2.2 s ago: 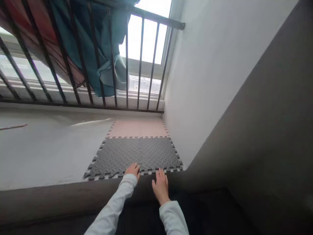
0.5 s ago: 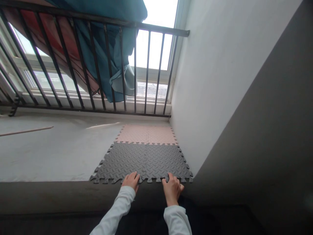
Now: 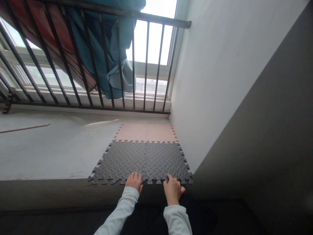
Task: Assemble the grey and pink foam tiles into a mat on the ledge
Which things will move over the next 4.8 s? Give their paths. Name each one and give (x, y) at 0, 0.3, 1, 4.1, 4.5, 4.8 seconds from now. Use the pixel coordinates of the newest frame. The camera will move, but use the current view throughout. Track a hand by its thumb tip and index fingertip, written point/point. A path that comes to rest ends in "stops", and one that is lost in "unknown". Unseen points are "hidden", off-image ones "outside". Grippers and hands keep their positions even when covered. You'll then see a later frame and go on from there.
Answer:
grey foam tile: (122, 161) (122, 161) (118, 156) (129, 133) stops
left hand: (139, 186)/(140, 175) (140, 180)/(140, 178) (135, 156)/(134, 157) (142, 139)/(143, 140) (144, 143)/(144, 143) (142, 144)/(144, 144)

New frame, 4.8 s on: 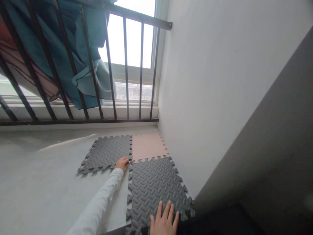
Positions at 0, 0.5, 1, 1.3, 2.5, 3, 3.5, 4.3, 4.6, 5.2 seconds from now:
grey foam tile: (109, 153) (109, 153) (109, 153) (110, 152) (106, 142) (100, 130) (81, 154) (19, 234) (23, 232) (22, 232)
pink foam tile: hidden hidden hidden hidden (100, 149) (110, 131) hidden hidden hidden hidden
left hand: (127, 164)/(130, 163) (122, 165)/(120, 164) (123, 163)/(122, 163) (122, 164)/(122, 165) (121, 144)/(119, 143) (102, 129)/(98, 130) unknown

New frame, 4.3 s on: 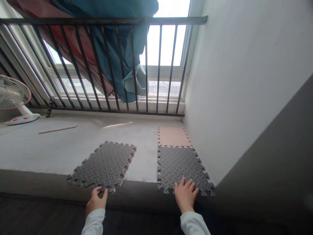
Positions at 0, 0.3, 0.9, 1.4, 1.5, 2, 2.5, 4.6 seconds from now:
grey foam tile: (106, 165) (106, 166) (105, 166) (106, 166) (106, 166) (106, 166) (105, 165) (87, 180)

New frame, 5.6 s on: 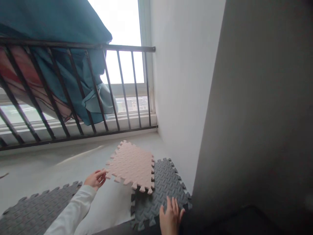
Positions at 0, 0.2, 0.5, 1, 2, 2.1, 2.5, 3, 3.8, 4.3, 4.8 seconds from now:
grey foam tile: (164, 189) (164, 189) (164, 189) (164, 189) (164, 189) (164, 189) (164, 189) (164, 189) (157, 186) (91, 198) outside
pink foam tile: (132, 165) (124, 184) (123, 186) (119, 188) outside outside outside outside outside outside hidden
left hand: (105, 171)/(100, 171) (90, 203)/(88, 201) (104, 210)/(102, 208) (104, 198)/(100, 194) outside outside outside outside (137, 227)/(138, 219) (41, 213)/(49, 206) outside
right hand: (163, 206)/(166, 197) (165, 206)/(168, 197) (167, 209)/(166, 200) (169, 213)/(168, 206) (164, 213)/(164, 207) (164, 213)/(163, 206) (166, 212)/(165, 206) (165, 212)/(164, 208) (164, 219)/(162, 212) (169, 215)/(168, 208) (161, 216)/(161, 210)

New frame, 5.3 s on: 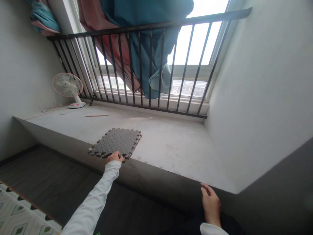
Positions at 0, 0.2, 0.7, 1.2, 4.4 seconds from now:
left hand: (121, 157)/(120, 157) (118, 159)/(117, 158) (118, 157)/(117, 157) (118, 158)/(117, 158) (130, 157)/(131, 157)

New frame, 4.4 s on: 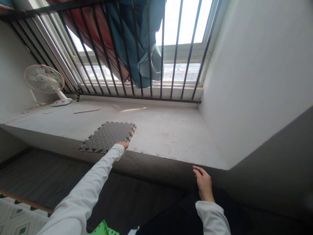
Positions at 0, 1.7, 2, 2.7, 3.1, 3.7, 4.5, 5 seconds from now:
grey foam tile: (110, 136) hidden hidden (112, 139) (173, 149) (181, 149) (194, 145) (194, 145)
right hand: (195, 169)/(192, 167) (191, 168)/(189, 167) (192, 169)/(190, 167) (193, 169)/(190, 166) (207, 171)/(206, 166) (199, 170)/(197, 165) stops

